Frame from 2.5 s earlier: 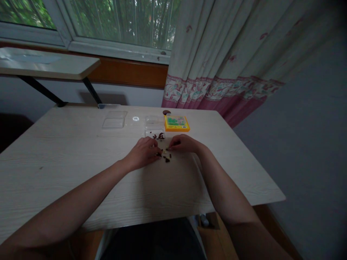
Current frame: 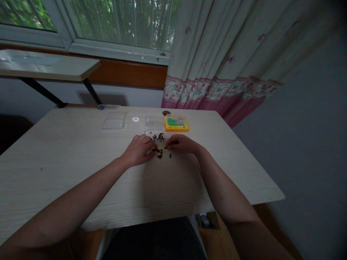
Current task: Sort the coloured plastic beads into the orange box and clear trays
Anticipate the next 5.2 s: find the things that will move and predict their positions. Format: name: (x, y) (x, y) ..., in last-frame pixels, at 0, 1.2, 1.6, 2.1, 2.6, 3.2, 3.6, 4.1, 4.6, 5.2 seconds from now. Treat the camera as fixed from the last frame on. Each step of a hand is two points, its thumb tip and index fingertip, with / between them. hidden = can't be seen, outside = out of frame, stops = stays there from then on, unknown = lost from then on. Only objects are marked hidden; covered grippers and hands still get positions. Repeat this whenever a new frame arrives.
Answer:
left hand: (155, 153)/(156, 148) (153, 147)/(152, 147) (149, 139)/(147, 140) (146, 135)/(146, 138) (151, 143)/(152, 141) (150, 149)/(153, 145) (151, 155)/(151, 149) stops
right hand: (170, 148)/(166, 148) (163, 136)/(162, 136) (164, 135)/(163, 135) (163, 139)/(162, 139) (163, 144)/(162, 144) (160, 147)/(158, 144) (159, 148)/(156, 147) (159, 147)/(157, 149) (165, 133)/(163, 134) (161, 135)/(160, 136)

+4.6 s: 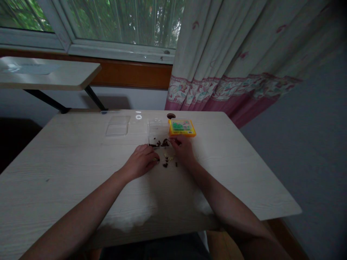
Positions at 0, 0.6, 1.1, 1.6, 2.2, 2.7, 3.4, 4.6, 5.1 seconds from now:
left hand: (157, 162)/(159, 160) (157, 162)/(157, 158) (158, 162)/(158, 159) (159, 159)/(157, 158) (149, 142)/(149, 143) (148, 141)/(149, 142) (147, 141)/(149, 141) (162, 168)/(164, 161) (164, 167)/(164, 164)
right hand: (170, 140)/(168, 140) (166, 141)/(164, 142) (166, 143)/(165, 143) (164, 144)/(163, 144) (164, 145)/(162, 146) (157, 157)/(155, 155) (156, 158)/(155, 156) (171, 139)/(170, 142) (169, 141)/(168, 146)

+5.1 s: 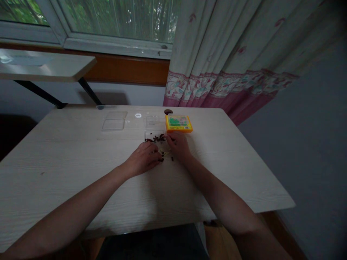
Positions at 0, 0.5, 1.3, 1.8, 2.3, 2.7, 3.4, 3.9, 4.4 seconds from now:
left hand: (160, 162)/(160, 159) (153, 146)/(151, 147) (146, 137)/(146, 138) (149, 145)/(151, 144) (154, 156)/(158, 154) (156, 160)/(158, 157) (151, 148)/(153, 147) (149, 144)/(151, 144) (147, 141)/(149, 141)
right hand: (165, 136)/(165, 141) (164, 148)/(162, 148) (167, 156)/(163, 155) (164, 145)/(163, 145) (166, 135)/(164, 136) (165, 135)/(164, 136) (164, 135)/(164, 136) (163, 134)/(163, 135) (167, 140)/(167, 142)

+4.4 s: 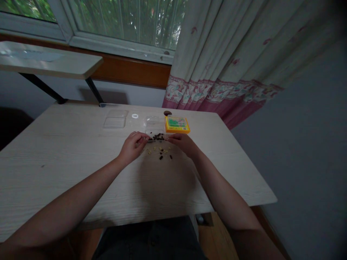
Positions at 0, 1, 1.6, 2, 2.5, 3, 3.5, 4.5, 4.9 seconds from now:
left hand: (148, 139)/(149, 139) (161, 161)/(162, 158) (154, 145)/(153, 146) (147, 136)/(148, 138) (148, 137)/(148, 135) (147, 138)/(151, 137) (155, 150)/(159, 147) (157, 153)/(158, 153) (157, 154)/(156, 151)
right hand: (167, 139)/(166, 141) (173, 159)/(171, 157) (181, 179)/(179, 175) (165, 159)/(167, 156) (168, 137)/(169, 138) (167, 134)/(168, 137) (168, 133)/(165, 138) (165, 151)/(163, 150) (166, 151)/(162, 151)

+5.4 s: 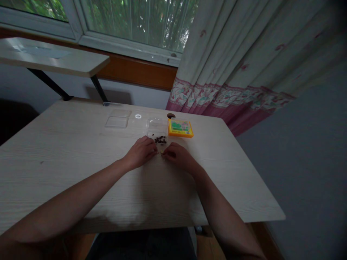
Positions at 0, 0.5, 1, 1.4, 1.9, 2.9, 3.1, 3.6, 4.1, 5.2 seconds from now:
left hand: (157, 151)/(156, 151) (150, 137)/(149, 138) (148, 135)/(145, 122) (152, 143)/(147, 119) (152, 144)/(155, 135) (151, 144)/(152, 127) (150, 143)/(153, 128) (148, 142)/(155, 133) (150, 142)/(153, 134) (151, 141)/(148, 124)
right hand: (165, 156)/(164, 155) (165, 150)/(164, 149) (168, 139)/(167, 138) (168, 140)/(169, 129) (172, 137)/(168, 133) (167, 143)/(169, 134) (168, 143)/(169, 134) (170, 145)/(167, 135) (166, 143)/(166, 135) (167, 142)/(172, 129)

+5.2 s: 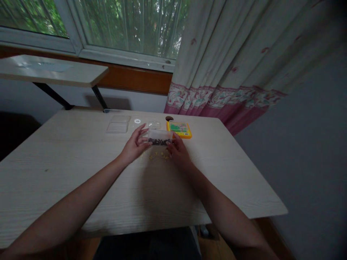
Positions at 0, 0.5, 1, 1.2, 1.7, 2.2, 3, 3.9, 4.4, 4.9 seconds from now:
clear plastic box for dark beads: (159, 137) (162, 137) (162, 138) (161, 139) (183, 123) (179, 124) stops
empty clear plastic box: (119, 125) (119, 125) (119, 125) (119, 125) (119, 125) (119, 125) (146, 135) (153, 138) stops
left hand: (151, 143)/(148, 127) (153, 145)/(149, 128) (153, 146)/(150, 130) (153, 147)/(150, 132) (141, 136)/(139, 125) (127, 133)/(125, 124) (148, 144)/(151, 141) (151, 138)/(157, 135) (150, 143)/(155, 139) (142, 151)/(145, 149)
right hand: (167, 143)/(170, 131) (165, 146)/(167, 139) (164, 146)/(168, 141) (165, 145)/(167, 141) (186, 125)/(194, 120) (187, 123)/(192, 121) (172, 140)/(167, 137) (160, 155)/(158, 154) (159, 154)/(157, 154) (160, 147)/(159, 147)

